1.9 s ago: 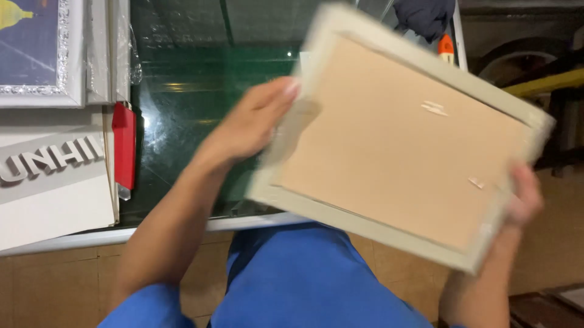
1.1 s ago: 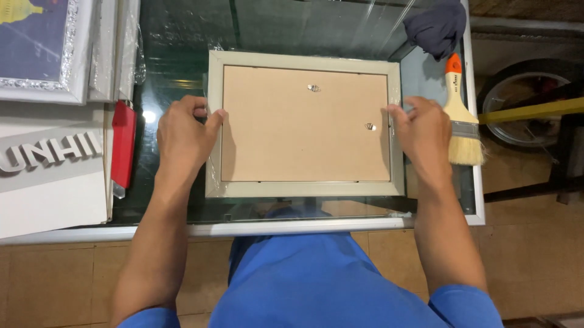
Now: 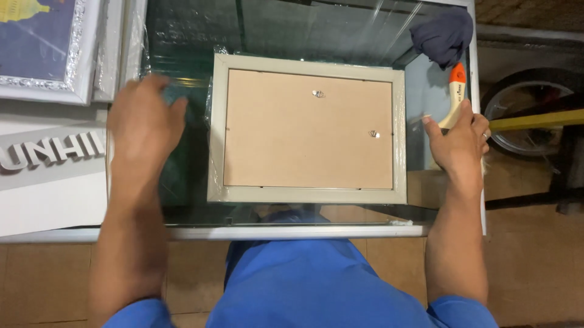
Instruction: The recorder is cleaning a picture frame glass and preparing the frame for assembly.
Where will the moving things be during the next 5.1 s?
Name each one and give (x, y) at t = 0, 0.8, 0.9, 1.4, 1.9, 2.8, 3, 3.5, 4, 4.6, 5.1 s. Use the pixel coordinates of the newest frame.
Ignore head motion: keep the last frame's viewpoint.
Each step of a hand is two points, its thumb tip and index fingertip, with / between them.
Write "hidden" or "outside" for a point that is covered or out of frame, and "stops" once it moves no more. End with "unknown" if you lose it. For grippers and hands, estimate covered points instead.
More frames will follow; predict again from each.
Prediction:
red utility knife: (152, 148) (266, 129) (279, 127) (299, 90) (257, 88) (269, 66) (281, 65) (425, 73) (426, 110) (368, 126) (262, 70)
paintbrush with orange-tipped handle: (455, 105) (454, 126) stops
left hand: (177, 106)/(164, 88) (258, 129)/(246, 87) (275, 125)/(269, 87) (262, 113)/(264, 98) (224, 68)/(225, 55) stops
right hand: (428, 122)/(465, 103) (292, 183)/(288, 139) (288, 169)/(288, 127) (277, 102)/(281, 93) (246, 102)/(251, 87) (278, 75)/(259, 60) (291, 74)/(274, 60) (435, 84)/(424, 63) (429, 115)/(427, 104) (364, 135)/(367, 115) (255, 77)/(259, 61)

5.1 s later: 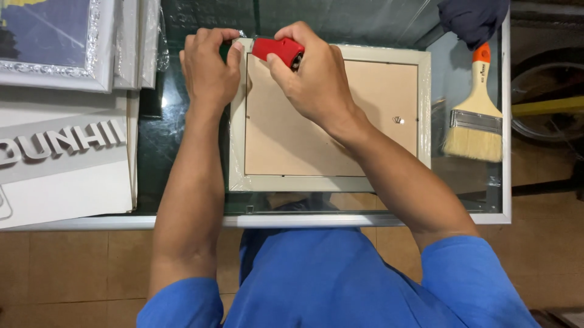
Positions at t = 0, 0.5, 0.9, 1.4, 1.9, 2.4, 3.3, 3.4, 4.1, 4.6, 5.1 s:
red utility knife: (277, 52) (275, 76) (276, 172) (446, 170) (390, 120) (385, 42) (278, 37) (238, 34) (375, 53) (406, 67) (412, 169)
left hand: (235, 46)/(235, 37) (236, 45)/(236, 38) (237, 44)/(236, 37) (254, 51)/(252, 24) (383, 135)/(391, 114) (414, 60)/(395, 52) (297, 51)/(295, 45) (261, 45)/(257, 42) (387, 66)/(391, 51) (418, 80)/(418, 67) (408, 180)/(424, 172)
right hand: (274, 59)/(278, 41) (271, 87)/(277, 74) (285, 182)/(270, 168) (463, 181)/(433, 174) (449, 78)/(434, 54) (444, 55)/(417, 52) (439, 57)/(415, 54) (438, 57)/(415, 54) (440, 56)/(417, 54) (448, 57)/(417, 54) (447, 57)/(415, 55)

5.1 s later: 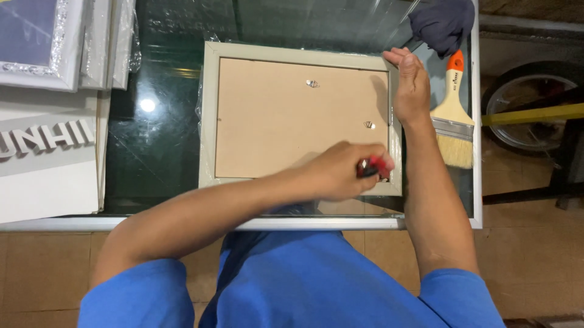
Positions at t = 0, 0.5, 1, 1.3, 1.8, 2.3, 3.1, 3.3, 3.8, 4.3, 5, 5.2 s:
beige picture frame: (302, 120) (302, 120) (302, 120) (302, 120) (302, 120) (301, 130) (302, 120) (305, 122) (305, 122) (305, 122) (305, 122) (295, 133)
brown backing board: (302, 120) (302, 120) (302, 120) (302, 120) (302, 120) (301, 130) (302, 120) (305, 122) (305, 122) (305, 122) (305, 122) (295, 133)
red utility knife: (374, 168) (305, 152) (202, 148) (206, 67) (204, 72) (196, 154) (201, 194) (178, 210) (210, 77) (195, 179) (122, 137) (120, 150)
left hand: (371, 178)/(385, 171) (302, 170)/(312, 169) (207, 164)/(213, 159) (221, 76)/(221, 64) (214, 76)/(210, 62) (205, 152)/(207, 135) (206, 191)/(210, 165) (190, 215)/(192, 185) (221, 77)/(223, 62) (208, 178)/(213, 159) (139, 144)/(107, 129) (209, 88)/(195, 70)
right hand: (411, 58)/(384, 57) (411, 58)/(385, 57) (407, 58)/(384, 58) (405, 57)/(386, 56) (401, 58)/(385, 57) (386, 66)/(383, 58) (388, 75)/(392, 63) (389, 76)/(392, 63) (390, 76)/(392, 64) (389, 78)/(392, 64) (387, 76)/(389, 64) (373, 78)/(375, 64)

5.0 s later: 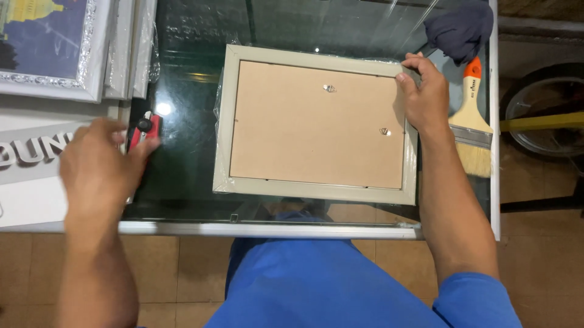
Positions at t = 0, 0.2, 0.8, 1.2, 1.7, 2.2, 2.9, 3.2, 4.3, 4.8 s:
beige picture frame: (318, 125) (307, 134) stops
brown backing board: (318, 125) (307, 134) stops
red utility knife: (143, 137) (140, 149) stops
left hand: (159, 144)/(130, 129) (225, 91)/(213, 74) (255, 76)/(255, 73) (252, 65)/(251, 70) (227, 130)/(221, 132) (229, 135)/(227, 138) (263, 182)/(265, 183) (262, 187)/(256, 189) (226, 66)/(228, 57) (213, 56)/(220, 52)
right hand: (401, 79)/(403, 66) (387, 81)/(389, 67) (369, 85)/(369, 84) (376, 80)/(376, 84) (393, 131)/(397, 135) (402, 140)/(398, 139) (367, 188)/(366, 191) (368, 190)/(370, 190) (325, 94)/(335, 98) (335, 92)/(328, 98)

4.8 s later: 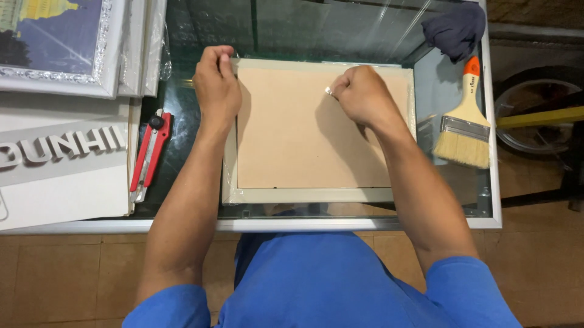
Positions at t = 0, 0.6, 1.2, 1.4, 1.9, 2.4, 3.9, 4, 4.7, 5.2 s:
brown backing board: (319, 128) (321, 123) (344, 84) (359, 8) (333, 7) (324, 15) (328, 27) stops
off-white paper insert sheet: hidden hidden (321, 125) (321, 125) (321, 125) (321, 125) (321, 125) (325, 125) (530, 250) (370, 255)
left hand: (224, 57)/(230, 52) (246, 67)/(242, 85) (247, 110)/(242, 90) (230, 4)/outside (252, 33)/(245, 11) (253, 41)/(243, 16) (261, 122)/(240, 65) (261, 122)/(239, 65) (258, 101)/(238, 64) (257, 97)/(239, 63)
right hand: (343, 89)/(336, 96) (343, 88)/(368, 64) (431, 113)/(436, 97) (481, 37)/outside (392, 47)/(403, 31) (386, 56)/(399, 37) (412, 86)/(407, 71) (418, 82)/(414, 68) (504, 302)/(507, 284) (374, 265)/(368, 273)

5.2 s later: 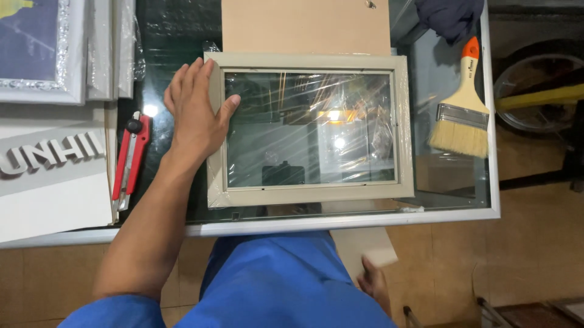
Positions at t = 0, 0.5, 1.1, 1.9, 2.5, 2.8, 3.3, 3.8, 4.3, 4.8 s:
paintbrush with orange-tipped handle: (464, 100) (464, 100) (464, 100) (456, 101) (241, 86) (359, 101) (279, 154) (310, 163) (398, 174) (238, 116)
left hand: (233, 100)/(211, 64) (220, 94)/(204, 68) (209, 71)/(203, 59) (206, 63)/(202, 67) (209, 63)/(204, 68) (211, 65)/(206, 71) (211, 65)/(202, 75) (214, 66)/(202, 77) (212, 62)/(206, 68) (208, 63)/(207, 68)
right hand: (369, 261)/(363, 269) (418, 219)/(410, 218) (530, 279)/(534, 268) (442, 124)/(495, 99) (227, 141)/(229, 74) (389, 135)/(410, 84) (268, 184)/(270, 135) (288, 188)/(303, 138) (432, 183)/(448, 139) (259, 141)/(281, 136)

